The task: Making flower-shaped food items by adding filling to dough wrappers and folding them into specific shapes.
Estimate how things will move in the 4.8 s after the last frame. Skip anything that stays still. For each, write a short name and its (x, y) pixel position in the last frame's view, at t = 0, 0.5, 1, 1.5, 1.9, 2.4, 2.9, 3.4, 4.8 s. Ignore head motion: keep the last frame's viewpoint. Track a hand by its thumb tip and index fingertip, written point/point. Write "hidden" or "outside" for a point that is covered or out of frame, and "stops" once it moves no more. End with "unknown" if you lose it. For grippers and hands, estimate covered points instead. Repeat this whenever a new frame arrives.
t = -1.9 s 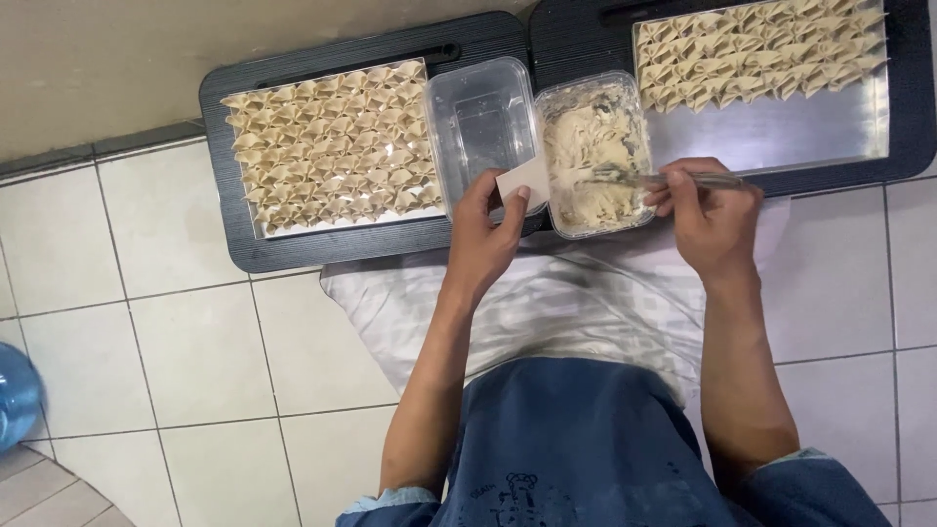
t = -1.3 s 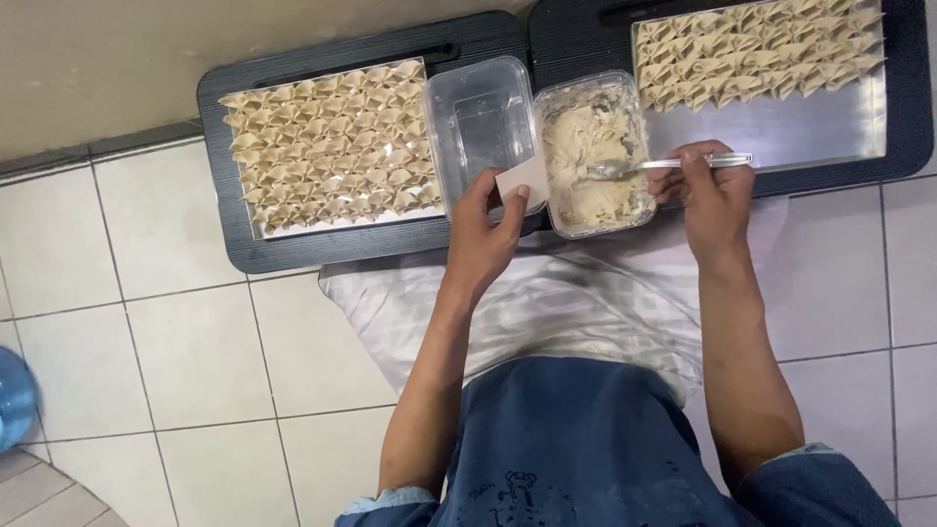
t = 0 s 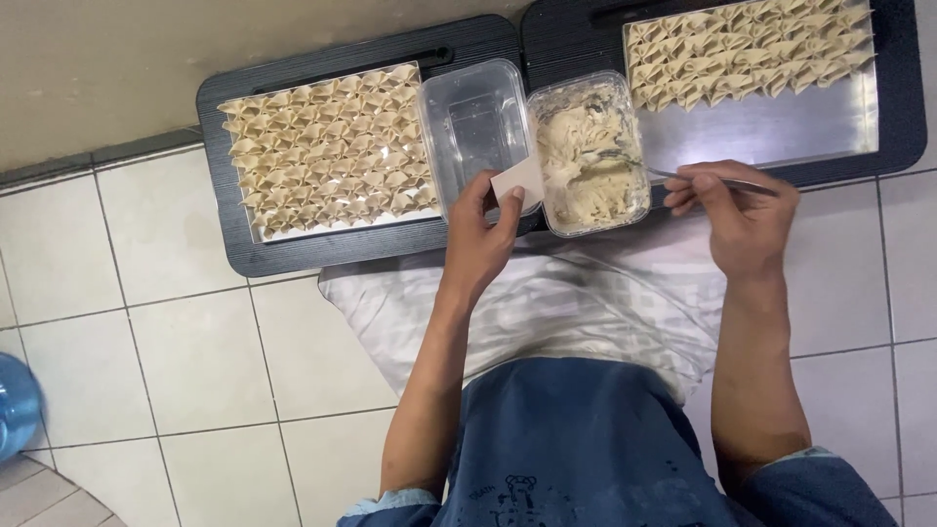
metal fork: (685, 176) (650, 183) (682, 171) (696, 170) (653, 201) (659, 175) (668, 172) (680, 171) (655, 161)
right hand: (698, 179)/(686, 170) (658, 175)/(643, 182) (705, 161)/(690, 160) (728, 160)/(716, 157) (636, 190)/(633, 191) (675, 163)/(660, 172) (694, 161)/(676, 165) (709, 162)/(698, 160) (667, 153)/(654, 160)

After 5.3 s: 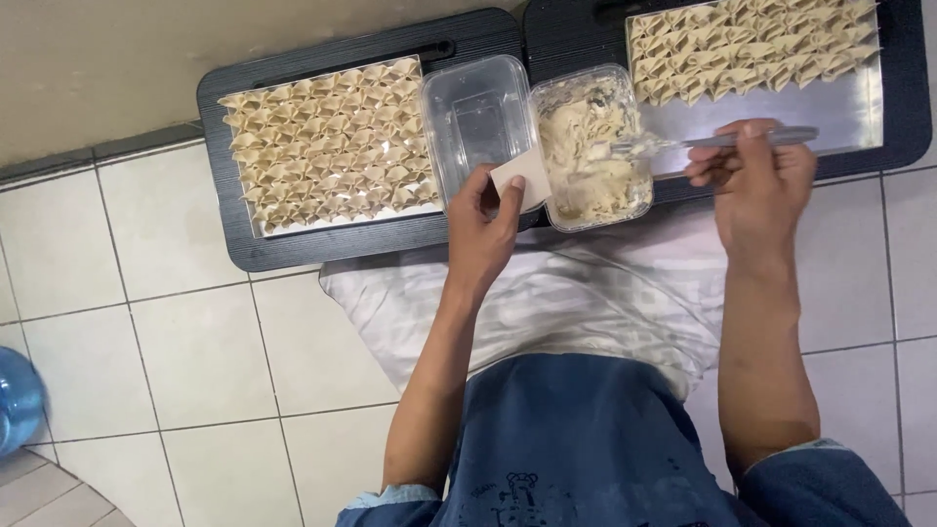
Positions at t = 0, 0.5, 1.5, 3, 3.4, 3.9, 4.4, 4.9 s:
metal fork: (709, 142) (693, 171) (693, 202) (681, 218) (683, 217) (682, 221) (674, 224) (666, 218)
square dough wrapper: (521, 179) (558, 202) (544, 203) (542, 191) stops
left hand: (516, 184)/(520, 184) (529, 202)/(545, 224) (519, 218)/(546, 213) (515, 213)/(539, 203) (512, 209)/(533, 233) (509, 205)/(540, 211) stops
right hand: (747, 129)/(729, 132) (738, 150)/(719, 156) (738, 205)/(719, 197) (708, 237)/(693, 227) (712, 235)/(697, 227) (705, 237)/(687, 210) (702, 236)/(680, 225) (700, 223)/(680, 223)

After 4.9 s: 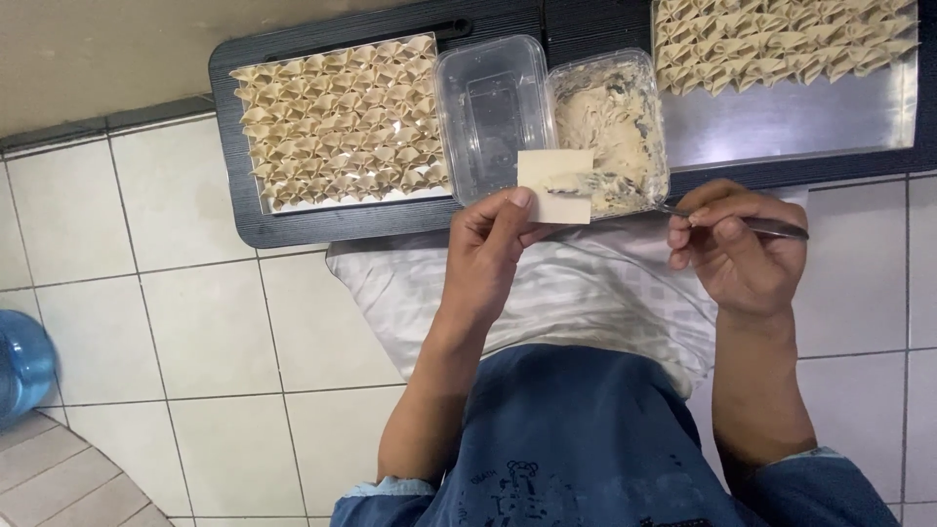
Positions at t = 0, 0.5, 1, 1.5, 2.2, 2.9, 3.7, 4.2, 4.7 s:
metal fork: (688, 215) (690, 211) (688, 201) (707, 205) (707, 216) (683, 229) (687, 221) (700, 226) (697, 226)
left hand: (524, 201)/(549, 201) (516, 200)/(544, 203) (529, 207)/(556, 220) (531, 211)/(559, 204) (531, 205)/(564, 205) (533, 201)/(563, 222) (535, 203)/(565, 225) (517, 202)/(542, 179) (528, 210)/(552, 190)
right hand: (724, 223)/(702, 221) (721, 223)/(706, 201) (732, 203)/(711, 189) (748, 219)/(732, 202) (730, 233)/(719, 221) (725, 255)/(699, 234) (707, 245)/(700, 215) (728, 239)/(711, 219) (721, 237)/(706, 218)

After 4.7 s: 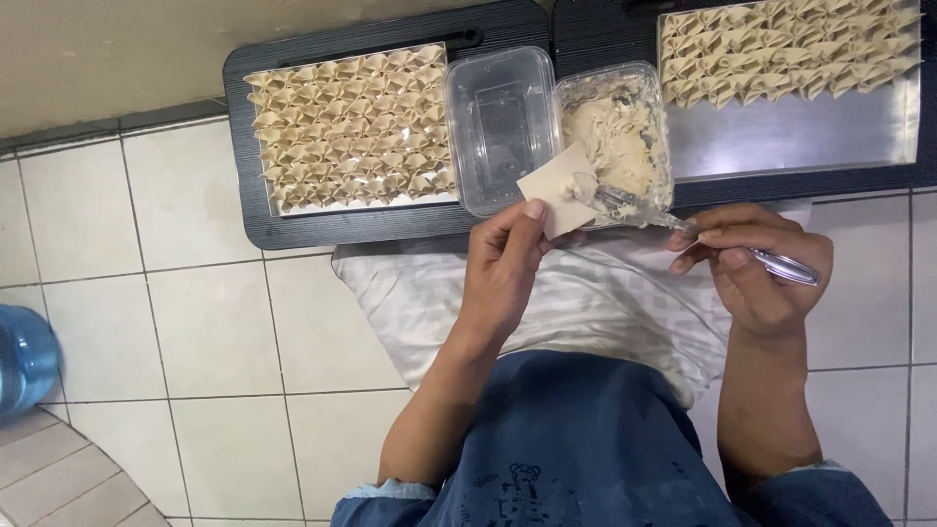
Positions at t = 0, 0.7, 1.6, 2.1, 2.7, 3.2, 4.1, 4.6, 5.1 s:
metal fork: (703, 234) (695, 242) (684, 231) (703, 234) (704, 231) (715, 227) (678, 240) (694, 232) (701, 243)
square dough wrapper: (561, 192) (563, 191) (559, 193) (558, 193) (553, 188) (557, 189) (564, 193) (555, 188) (543, 186)
left hand: (537, 215)/(561, 195) (532, 211)/(561, 207) (537, 213)/(571, 205) (535, 212)/(563, 225) (527, 207)/(549, 235) (532, 214)/(561, 230) (535, 209)/(573, 200) (528, 211)/(559, 220) (515, 198)/(546, 206)
right hand: (727, 246)/(712, 226) (731, 270)/(711, 254) (708, 257)/(694, 238) (743, 270)/(718, 243) (750, 257)/(720, 232) (743, 242)/(729, 220) (711, 270)/(686, 258) (722, 254)/(711, 225) (720, 265)/(706, 248)

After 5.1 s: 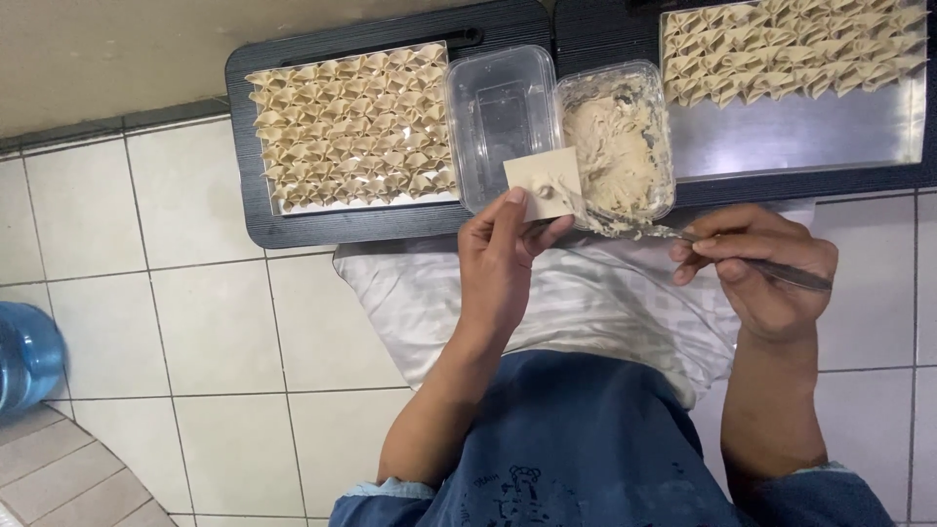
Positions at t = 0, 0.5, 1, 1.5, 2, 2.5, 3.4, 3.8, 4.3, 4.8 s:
metal fork: (703, 242) (728, 245) (718, 204) (687, 171) (718, 163) (659, 214) (736, 162) (725, 182) (716, 213) (694, 248)
square dough wrapper: (543, 184) (538, 177) (519, 187) (527, 195) (536, 193) (533, 194) (535, 193) (561, 195) (553, 193) (540, 194)
left hand: (515, 196)/(546, 205) (512, 191)/(548, 191) (494, 197)/(524, 199) (501, 206)/(523, 193) (512, 202)/(539, 198) (509, 201)/(530, 190) (513, 202)/(539, 197) (538, 203)/(559, 198) (532, 204)/(555, 199) (520, 211)/(543, 209)
right hand: (722, 264)/(709, 247) (763, 271)/(741, 252) (711, 212)/(708, 192) (694, 165)/(677, 165) (746, 161)/(732, 152) (639, 202)/(631, 201) (764, 157)/(755, 151) (768, 175)/(752, 172) (732, 229)/(720, 208) (690, 265)/(690, 253)

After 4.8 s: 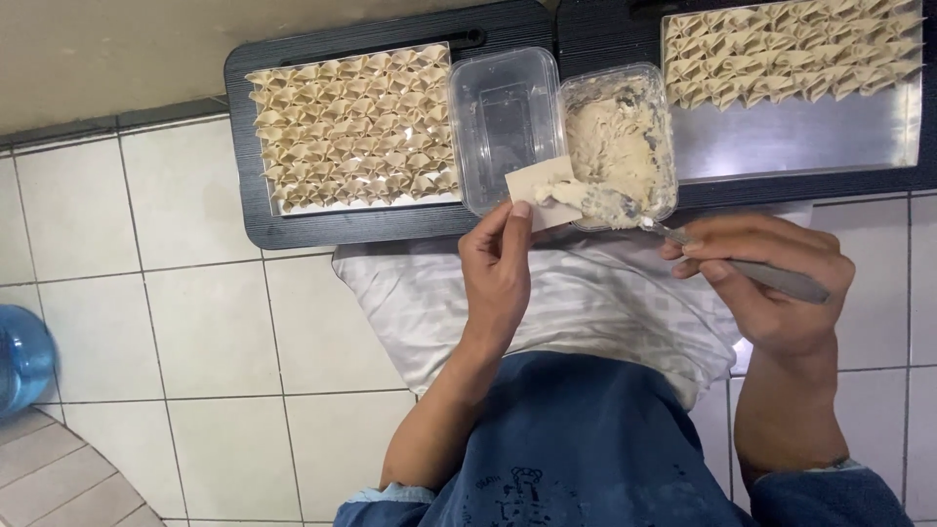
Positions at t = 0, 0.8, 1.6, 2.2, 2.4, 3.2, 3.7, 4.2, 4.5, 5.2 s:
metal fork: (697, 249) (691, 253) (694, 250) (713, 245) (714, 233) (728, 193) (739, 192) (768, 195) (714, 191) (637, 205)
square dough wrapper: (543, 195) (537, 191) (540, 190) (542, 197) (545, 191) (551, 186) (543, 176) (537, 172) (527, 177) (532, 192)
left hand: (523, 211)/(546, 210) (522, 212)/(541, 224) (509, 213)/(540, 222) (513, 209)/(539, 203) (514, 205)/(540, 208) (526, 197)/(539, 182) (519, 190)/(534, 176) (504, 185)/(532, 183) (490, 188)/(517, 180) (494, 190)/(525, 182)
right hand: (693, 267)/(693, 254) (695, 274)/(684, 246) (697, 281)/(694, 266) (722, 260)/(712, 246) (730, 249)/(715, 224) (768, 206)/(748, 183) (781, 204)/(762, 181) (803, 203)/(792, 179) (720, 200)/(715, 188) (649, 251)/(657, 205)

